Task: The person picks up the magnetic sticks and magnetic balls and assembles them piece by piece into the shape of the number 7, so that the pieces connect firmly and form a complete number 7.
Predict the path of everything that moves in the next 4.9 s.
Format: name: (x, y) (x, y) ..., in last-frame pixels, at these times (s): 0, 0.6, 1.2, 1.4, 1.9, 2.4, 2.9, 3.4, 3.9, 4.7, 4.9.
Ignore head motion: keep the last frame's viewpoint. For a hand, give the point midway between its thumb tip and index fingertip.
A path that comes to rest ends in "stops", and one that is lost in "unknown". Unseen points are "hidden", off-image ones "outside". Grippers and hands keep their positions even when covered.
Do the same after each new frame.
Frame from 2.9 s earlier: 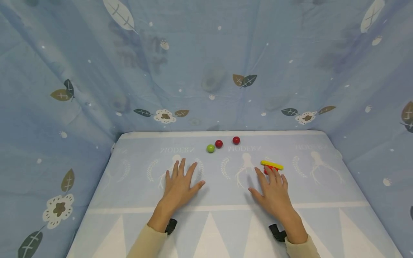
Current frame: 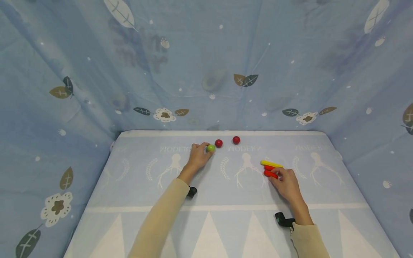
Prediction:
green magnetic ball: (211, 148) (207, 157) (199, 177) (197, 179) stops
short red magnetic stick: (271, 174) (257, 171) (239, 175) (235, 176) (226, 177) (218, 179) (213, 180) (209, 181) stops
left hand: (210, 148) (206, 158) (199, 177) (197, 180) stops
right hand: (270, 176) (255, 173) (237, 176) (233, 178) (225, 180) (216, 181) (211, 182) (207, 183) (207, 183) (206, 183) (208, 180)

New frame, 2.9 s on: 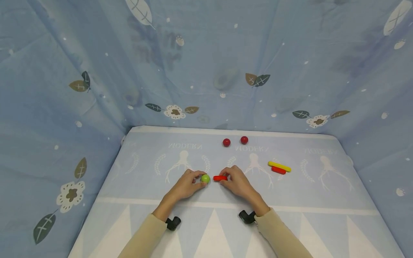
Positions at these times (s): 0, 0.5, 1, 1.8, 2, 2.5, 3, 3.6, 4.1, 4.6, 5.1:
red magnetic ball: (226, 143) (226, 143) (226, 143) (226, 143) (226, 143) (226, 143) (226, 143) (227, 142) (229, 145) (233, 163) (232, 176)
right hand: (218, 180) (214, 181) (214, 181) (214, 181) (215, 178) (226, 150) (226, 141) (225, 142) (227, 146) (231, 163) (229, 178)

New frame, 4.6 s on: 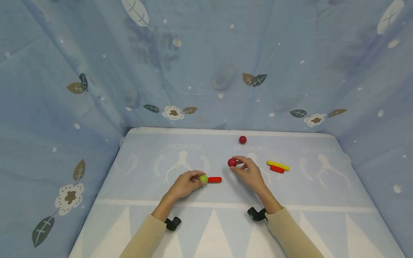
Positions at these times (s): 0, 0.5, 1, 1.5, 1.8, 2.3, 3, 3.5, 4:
red magnetic ball: (232, 163) (230, 176) (229, 180) stops
right hand: (230, 163) (228, 177) (227, 181) (224, 181) (224, 181) (223, 181) (237, 174) (265, 166) (277, 168)

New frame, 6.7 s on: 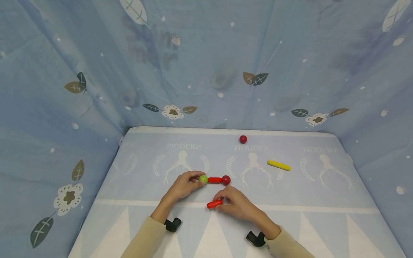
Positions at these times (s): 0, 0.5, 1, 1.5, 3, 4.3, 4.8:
short red magnetic stick: (215, 204) (210, 212) stops
right hand: (213, 206) (208, 215) (208, 215) (209, 212) (260, 173) (275, 164) (273, 163)

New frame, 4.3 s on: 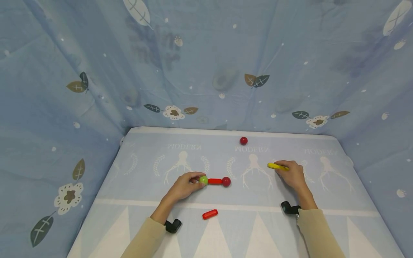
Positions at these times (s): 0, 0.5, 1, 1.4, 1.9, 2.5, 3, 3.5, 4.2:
long yellow magnetic stick: (278, 167) (275, 164) (269, 170) (260, 175) (246, 182) (235, 190) (229, 199) (226, 200) (224, 198)
right hand: (275, 166) (273, 164) (267, 167) (258, 172) (245, 179) (234, 188) (227, 196) (224, 198) (223, 196)

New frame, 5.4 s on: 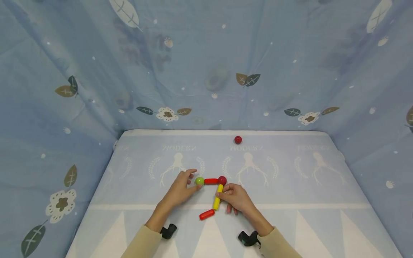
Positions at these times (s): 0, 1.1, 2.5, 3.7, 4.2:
left hand: (198, 179) (209, 215) (210, 219) (211, 221) (205, 216)

